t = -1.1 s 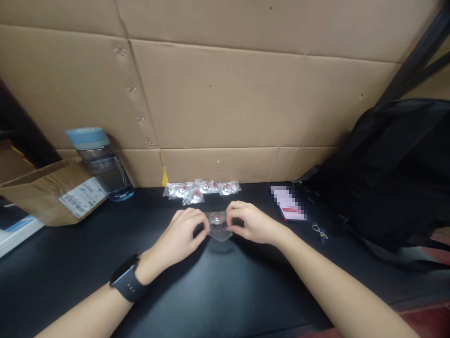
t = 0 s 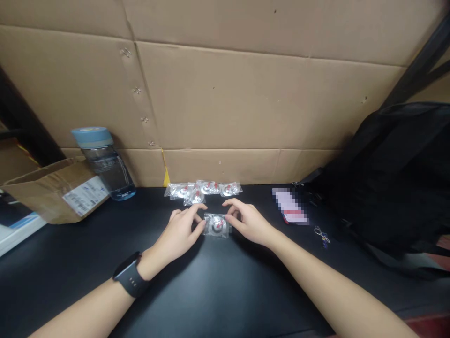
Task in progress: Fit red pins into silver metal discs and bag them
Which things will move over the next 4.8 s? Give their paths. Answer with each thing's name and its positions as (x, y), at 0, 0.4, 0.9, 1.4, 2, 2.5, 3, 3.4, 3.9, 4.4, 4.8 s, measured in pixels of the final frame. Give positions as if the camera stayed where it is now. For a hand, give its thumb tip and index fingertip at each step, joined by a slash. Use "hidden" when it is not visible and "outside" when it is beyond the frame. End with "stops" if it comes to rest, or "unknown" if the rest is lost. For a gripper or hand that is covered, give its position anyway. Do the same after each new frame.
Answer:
clear plastic bag: (217, 224) (214, 228) (223, 195) (223, 195) (221, 195) (221, 202) (213, 219) (213, 209) (212, 217) (203, 234) (202, 224)
clear plastic bag: (195, 197) (195, 197) (195, 197) (195, 197) (195, 198) (190, 205) (186, 219) (186, 212) (182, 212) (190, 217) (193, 213)
silver disc with red pin: (196, 197) (196, 197) (196, 197) (196, 197) (190, 201) (184, 204) (186, 225) (179, 235) stops
silver disc with red pin: (218, 224) (217, 228) (223, 195) (223, 195) (226, 196) (228, 197) (213, 209) (217, 227) (225, 233) stops
left hand: (204, 222)/(208, 212) (199, 222)/(205, 214) (186, 215)/(188, 214) (171, 203)/(161, 191) (193, 208)/(200, 194) (193, 206)/(194, 201) (191, 202)/(192, 204) (190, 201)/(191, 202) (176, 192)/(175, 189) (186, 197)/(197, 196) (200, 211)/(188, 185)
right hand: (227, 218)/(222, 209) (220, 243)/(210, 240) (235, 225)/(230, 220) (242, 203)/(250, 187) (228, 207)/(223, 189) (224, 201)/(222, 196) (212, 201)/(214, 205) (217, 195)/(217, 199) (219, 192)/(220, 196) (207, 201)/(206, 205) (203, 210)/(211, 189)

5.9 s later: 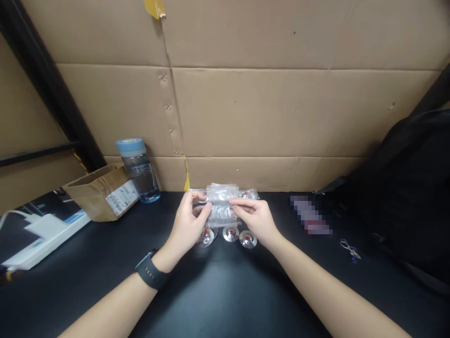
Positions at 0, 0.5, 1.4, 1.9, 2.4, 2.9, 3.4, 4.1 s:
clear plastic bag: (222, 207) (218, 205) (170, 189) (173, 192) stops
clear plastic bag: (221, 207) (217, 205) (170, 189) (173, 192) stops
clear plastic bag: hidden hidden (201, 197) (201, 197) (200, 200) (212, 208) (228, 217) (228, 219)
silver disc with red pin: hidden hidden hidden hidden (200, 200) (209, 202) (225, 206) (227, 209)
left hand: (209, 204)/(204, 203) (215, 223)/(225, 219) (176, 198)/(179, 195) (195, 207)/(204, 193) (199, 209)/(204, 200) (208, 204)/(207, 197) (224, 220)/(222, 209) (222, 215)/(224, 216)
right hand: (233, 209)/(229, 204) (226, 214)/(226, 209) (229, 211)/(227, 213) (230, 211)/(229, 208) (225, 222)/(222, 212) (229, 213)/(227, 201) (231, 206)/(231, 206) (236, 200)/(224, 209)

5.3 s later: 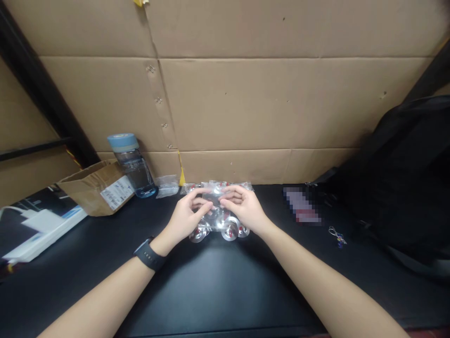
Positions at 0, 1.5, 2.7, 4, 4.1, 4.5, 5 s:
clear plastic bag: (217, 208) (214, 194) (166, 186) stops
clear plastic bag: (191, 188) (191, 188) (191, 189) (201, 199) (207, 201) (218, 220) (220, 202)
silver disc with red pin: (191, 189) (191, 189) hidden (196, 194) (203, 196) (215, 214) (221, 234)
left hand: (213, 204)/(211, 193) (216, 216)/(223, 208) (195, 202)/(197, 188) (201, 195)/(198, 189) (206, 197)/(204, 192) (215, 209)/(213, 202) (212, 204)/(205, 196)
right hand: (220, 202)/(222, 192) (224, 202)/(226, 181) (224, 207)/(221, 195) (223, 203)/(221, 193) (224, 199)/(222, 188) (220, 208)/(216, 208) (227, 192)/(228, 189)

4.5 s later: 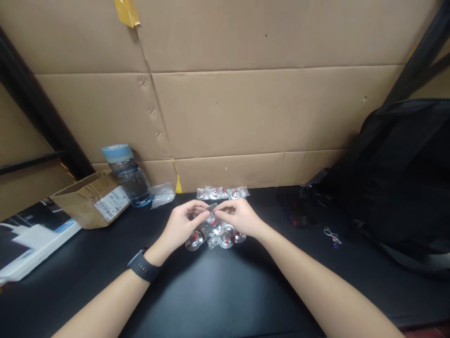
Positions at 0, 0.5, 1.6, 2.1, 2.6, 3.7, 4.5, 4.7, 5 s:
clear plastic bag: (212, 226) (214, 208) (209, 210) (175, 187) (159, 193) stops
clear plastic bag: hidden hidden hidden hidden hidden (189, 201) (212, 221) (214, 218) (215, 218)
silver disc with red pin: (211, 220) (217, 242) stops
silver disc with red pin: hidden hidden hidden hidden hidden (186, 202) (212, 216) (213, 213) (214, 212)
left hand: (211, 215)/(209, 208) (207, 210)/(200, 203) (212, 222)/(214, 200) (182, 201)/(188, 199) (170, 205)/(173, 198) (190, 204)/(189, 200) (213, 218)/(212, 204) (211, 216)/(208, 207) (209, 211)/(210, 208)
right hand: (216, 214)/(212, 214) (222, 198)/(223, 195) (217, 212)/(213, 194) (220, 207)/(213, 190) (223, 206)/(217, 195) (228, 204)/(224, 194) (218, 210)/(218, 210) (220, 208)/(221, 208) (220, 207)/(222, 207)

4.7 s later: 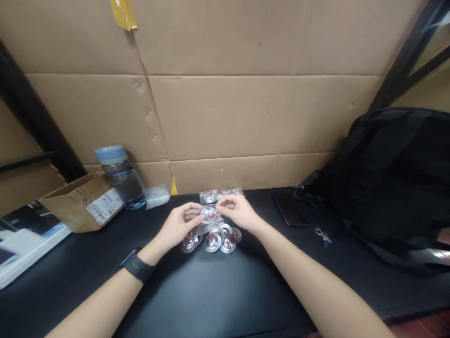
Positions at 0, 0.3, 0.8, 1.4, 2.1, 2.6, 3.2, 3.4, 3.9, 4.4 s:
clear plastic bag: (210, 220) (211, 219) (213, 213) (207, 207) (183, 195) (158, 193) (162, 194) stops
silver disc with red pin: (209, 215) (210, 214) (206, 233) stops
left hand: (206, 217)/(204, 208) (204, 212)/(206, 209) (206, 215)/(207, 206) (200, 207)/(190, 199) (185, 207)/(188, 208) (164, 206)/(167, 201) (163, 198)/(167, 200) (166, 198)/(169, 199) (163, 201)/(171, 191) (162, 201)/(169, 188)
right hand: (215, 209)/(216, 209) (216, 209)/(217, 209) (215, 204)/(220, 206) (216, 206)/(220, 199) (216, 210)/(215, 193) (218, 209)/(217, 198) (221, 211)/(217, 204) (223, 212)/(218, 207) (218, 203)/(211, 198) (215, 202)/(205, 200)

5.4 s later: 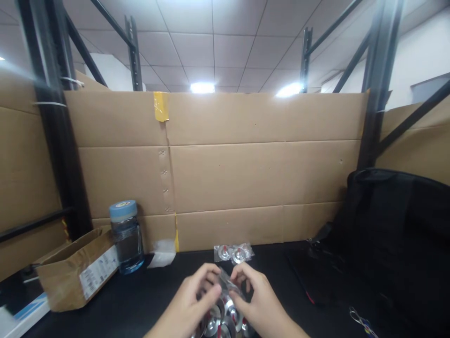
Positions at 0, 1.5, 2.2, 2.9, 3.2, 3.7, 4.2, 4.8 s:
clear plastic bag: (226, 284) (225, 288) (224, 291) (222, 282) (225, 277) (218, 275) (163, 252) (164, 250)
silver disc with red pin: hidden (230, 309) (224, 319) stops
left hand: (216, 282)/(220, 273) (221, 295)/(226, 291) (212, 284)/(217, 289) (215, 291)/(217, 259) (221, 313)/(221, 278) (219, 302)/(227, 297) (160, 266)/(166, 264) (162, 268)/(169, 258)
right hand: (235, 295)/(231, 286) (233, 281)/(232, 268) (235, 280)/(232, 275) (232, 298)/(229, 257) (233, 295)/(234, 252) (233, 298)/(227, 262) (235, 297)/(226, 265) (232, 312)/(220, 285)

